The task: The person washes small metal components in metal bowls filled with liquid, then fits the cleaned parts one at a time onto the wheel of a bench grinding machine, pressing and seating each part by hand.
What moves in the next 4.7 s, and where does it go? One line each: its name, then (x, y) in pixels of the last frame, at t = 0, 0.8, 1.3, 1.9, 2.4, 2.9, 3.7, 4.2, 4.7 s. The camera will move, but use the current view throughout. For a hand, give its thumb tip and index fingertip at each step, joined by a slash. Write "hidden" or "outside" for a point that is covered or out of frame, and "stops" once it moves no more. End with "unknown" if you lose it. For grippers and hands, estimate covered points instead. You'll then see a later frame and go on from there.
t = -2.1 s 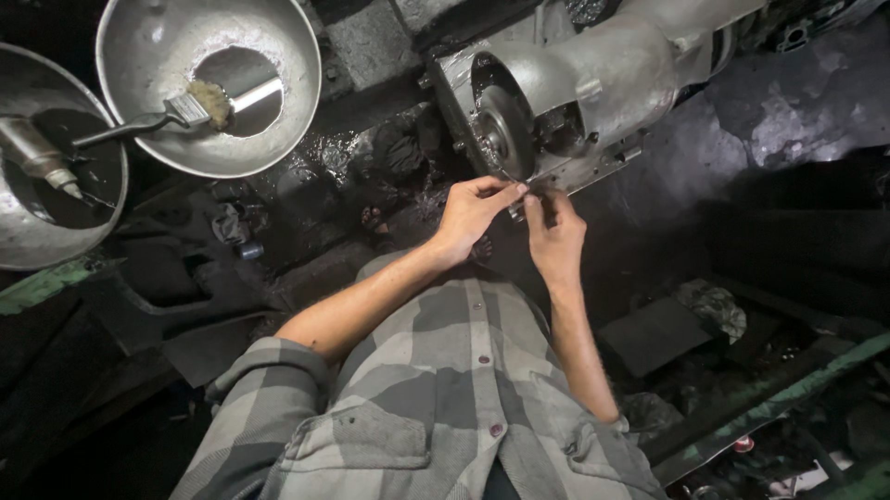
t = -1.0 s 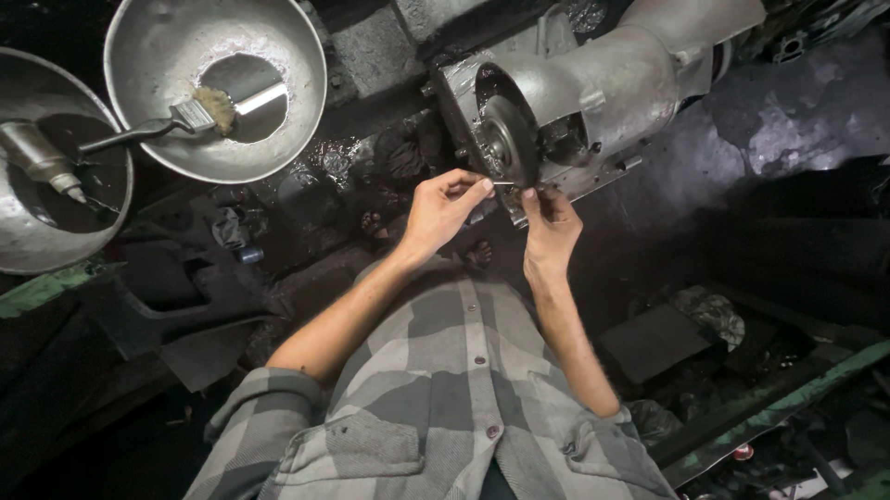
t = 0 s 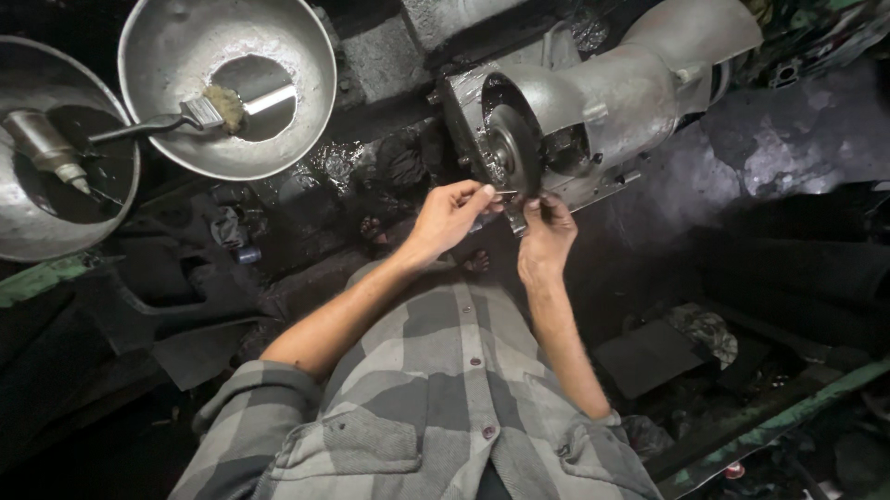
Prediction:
thin metal pin: (506, 193) (506, 195) (502, 195) (513, 199) (525, 229) (477, 246) hidden hidden hidden
small dark metal piece: hidden hidden hidden hidden (546, 225) (486, 241) (430, 218) (416, 223) hidden
left hand: (495, 184)/(505, 194) (498, 184)/(509, 204) (496, 177)/(506, 204) (502, 183)/(508, 214) (504, 229)/(498, 252) (470, 263)/(466, 257) (79, 168)/(56, 168) (41, 180)/(26, 184) (88, 145)/(69, 145)
right hand: (529, 183)/(534, 177) (533, 180)/(536, 179) (529, 180)/(534, 176) (539, 172)/(538, 173) (543, 220)/(547, 218) (483, 252)/(493, 240) (442, 223)/(435, 198) (424, 222)/(415, 203) (415, 246)/(410, 233)

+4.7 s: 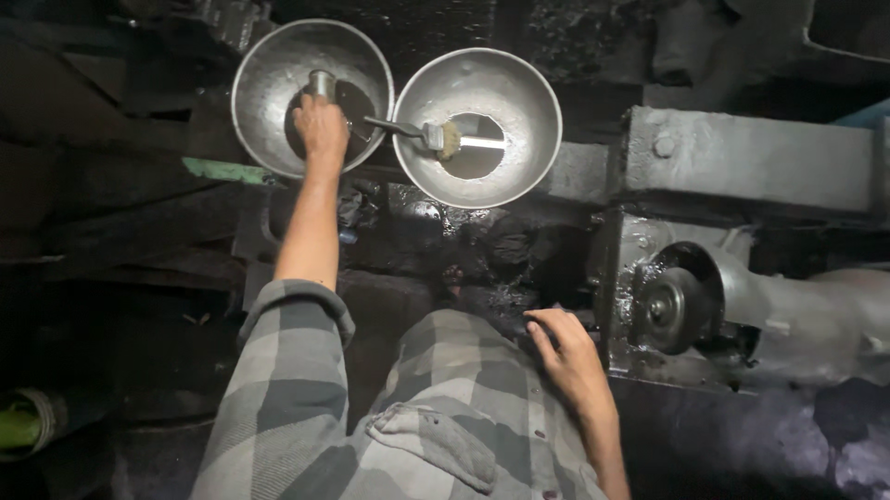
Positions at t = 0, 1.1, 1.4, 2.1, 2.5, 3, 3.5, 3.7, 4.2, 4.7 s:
thin metal pin: hidden (569, 337) (602, 351) (617, 341) (618, 341) (618, 340) (616, 348) (598, 348) (604, 355) (620, 345)
left hand: (345, 116)/(335, 109) (580, 318)/(584, 315) (587, 348)/(581, 367) (607, 338)/(611, 346) (607, 335)/(610, 345) (610, 331)/(611, 341) (606, 341)/(603, 340) (587, 347)/(576, 339) (597, 342)/(601, 362) (610, 335)/(622, 352)
right hand: (531, 328)/(532, 315) (591, 332)/(597, 322) (614, 358)/(621, 353) (631, 354)/(637, 350) (630, 353)/(633, 348) (632, 349)/(633, 344) (618, 358)/(622, 355) (600, 362)/(609, 358) (611, 368)/(620, 366) (635, 355)/(641, 352)

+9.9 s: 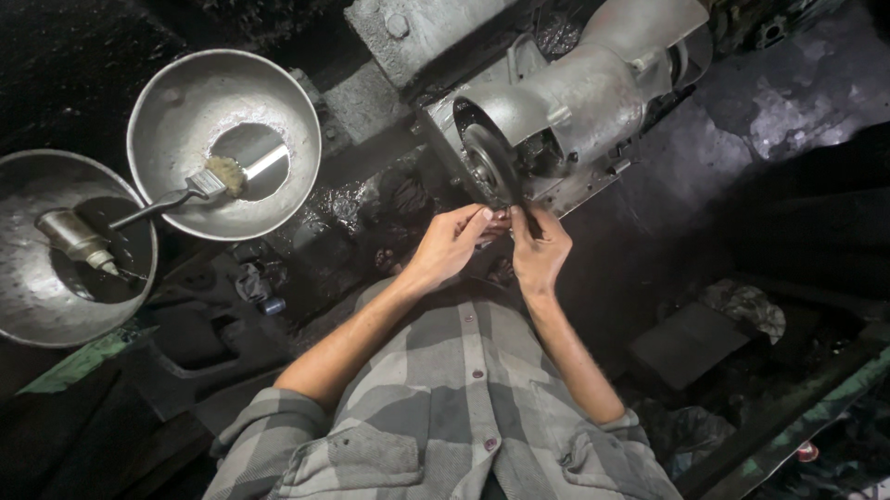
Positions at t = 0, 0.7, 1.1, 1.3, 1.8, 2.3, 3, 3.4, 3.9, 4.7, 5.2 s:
thin metal pin: (501, 212) (497, 220) (491, 242) (497, 249) (503, 222) (501, 218) (504, 216) (507, 216) (501, 209) stops
left hand: (486, 213)/(505, 217) (482, 220)/(499, 220) (475, 255)/(480, 249) (481, 264)/(478, 261) (486, 218)/(510, 221) (486, 217)/(509, 218) (488, 218)/(507, 219) (491, 218)/(509, 221) (486, 209)/(506, 214) (487, 218)/(503, 218) (487, 215)/(498, 221)
right hand: (515, 209)/(519, 204) (512, 214)/(518, 212) (508, 243)/(510, 235) (511, 252)/(514, 242) (522, 217)/(526, 212) (518, 211)/(520, 205) (520, 214)/(519, 207) (523, 214)/(523, 206) (519, 209)/(523, 203) (516, 214)/(521, 210) (514, 216)/(521, 210)

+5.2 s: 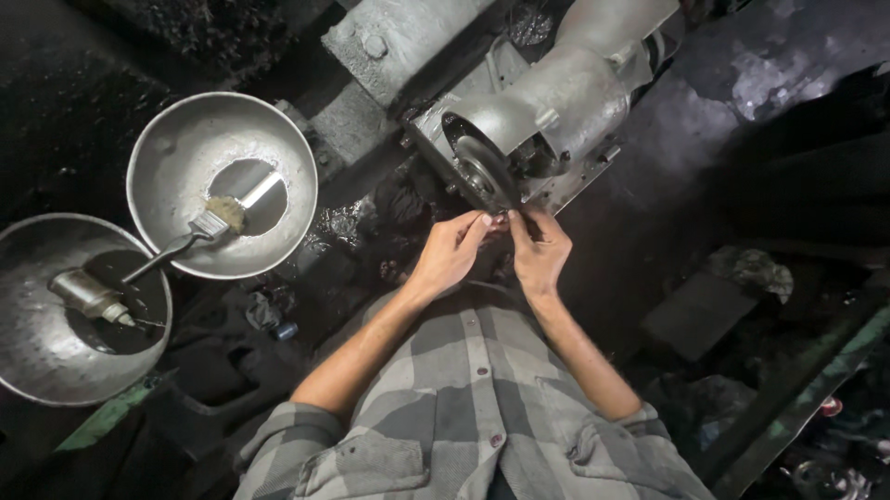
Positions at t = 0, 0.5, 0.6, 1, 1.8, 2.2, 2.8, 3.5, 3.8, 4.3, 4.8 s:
thin metal pin: (498, 217) (495, 237) (499, 233) (512, 219) (500, 219) (500, 213) (484, 227) (509, 213) (505, 213) stops
left hand: (487, 219)/(498, 224) (480, 251)/(478, 247) (483, 245)/(489, 244) (497, 220)/(517, 222) (489, 226)/(505, 221) (488, 220)/(503, 214) (473, 238)/(475, 238) (495, 213)/(515, 215) (495, 214)/(513, 209) (491, 217)/(509, 211) (491, 219)/(506, 220)
right hand: (513, 216)/(519, 209) (507, 240)/(509, 232) (512, 235)/(515, 228) (527, 207)/(530, 198) (514, 212)/(517, 208) (514, 209)/(520, 203) (498, 232)/(500, 222) (522, 198)/(523, 189) (517, 198)/(518, 190) (517, 204)/(517, 197) (516, 211)/(516, 207)

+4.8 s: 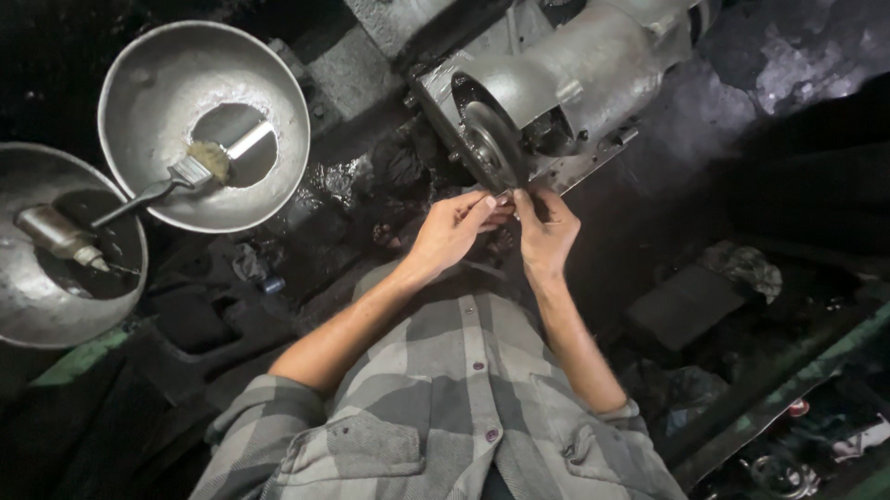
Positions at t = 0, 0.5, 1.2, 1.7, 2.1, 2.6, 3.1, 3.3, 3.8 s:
left hand: (491, 199)/(507, 201) (500, 206)/(518, 210) (498, 192)/(520, 188) (495, 192)/(515, 192) (483, 220)/(481, 216) (503, 185)/(525, 192) (495, 196)/(515, 195) (492, 195)/(511, 196) (487, 224)/(486, 221)
right hand: (519, 193)/(519, 188) (529, 207)/(531, 198) (524, 180)/(523, 174) (522, 183)/(522, 177) (511, 211)/(511, 200) (532, 175)/(533, 167) (520, 181)/(521, 172) (521, 183)/(520, 176) (517, 214)/(517, 205)

